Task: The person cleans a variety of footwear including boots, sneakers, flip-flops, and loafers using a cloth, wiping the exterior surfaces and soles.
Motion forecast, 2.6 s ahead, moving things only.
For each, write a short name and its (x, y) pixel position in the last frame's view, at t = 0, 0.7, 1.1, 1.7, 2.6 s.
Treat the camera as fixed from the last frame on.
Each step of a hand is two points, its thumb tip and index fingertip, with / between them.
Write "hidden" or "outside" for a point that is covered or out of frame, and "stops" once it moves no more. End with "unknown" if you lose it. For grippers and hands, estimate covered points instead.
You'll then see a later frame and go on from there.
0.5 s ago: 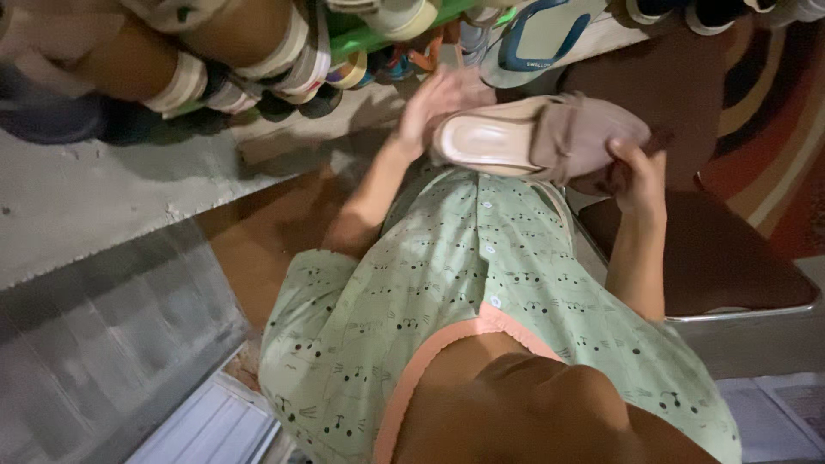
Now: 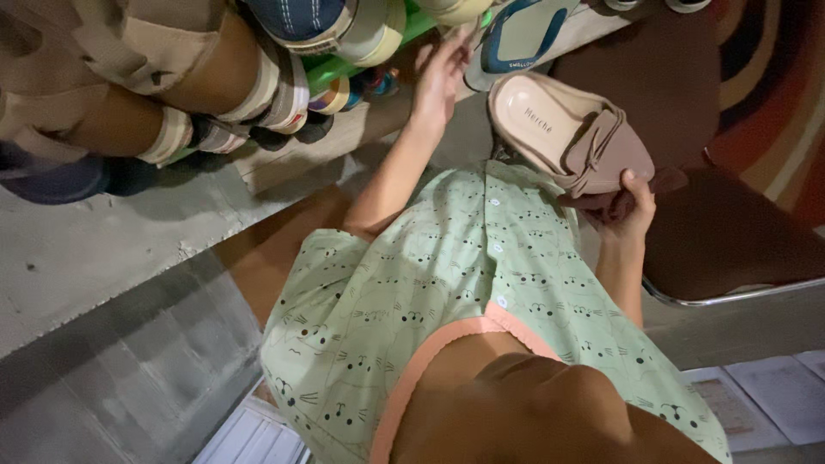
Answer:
taupe backless loafer with bow: (571, 134) (572, 121) (518, 74) outside hidden
taupe backless loafer with bow: hidden (474, 79) (459, 75) (437, 41) hidden
dark maroon cloth: (608, 204) (605, 217) (559, 170) (493, 78) outside
left hand: (456, 37)/(461, 31) (489, 149)/(489, 126) (486, 137)/(482, 105) (459, 71)/(454, 40) (446, 5)/outside
right hand: (627, 177)/(603, 150) (621, 191)/(635, 160) (533, 147)/(547, 136) (489, 50)/(475, 41) outside

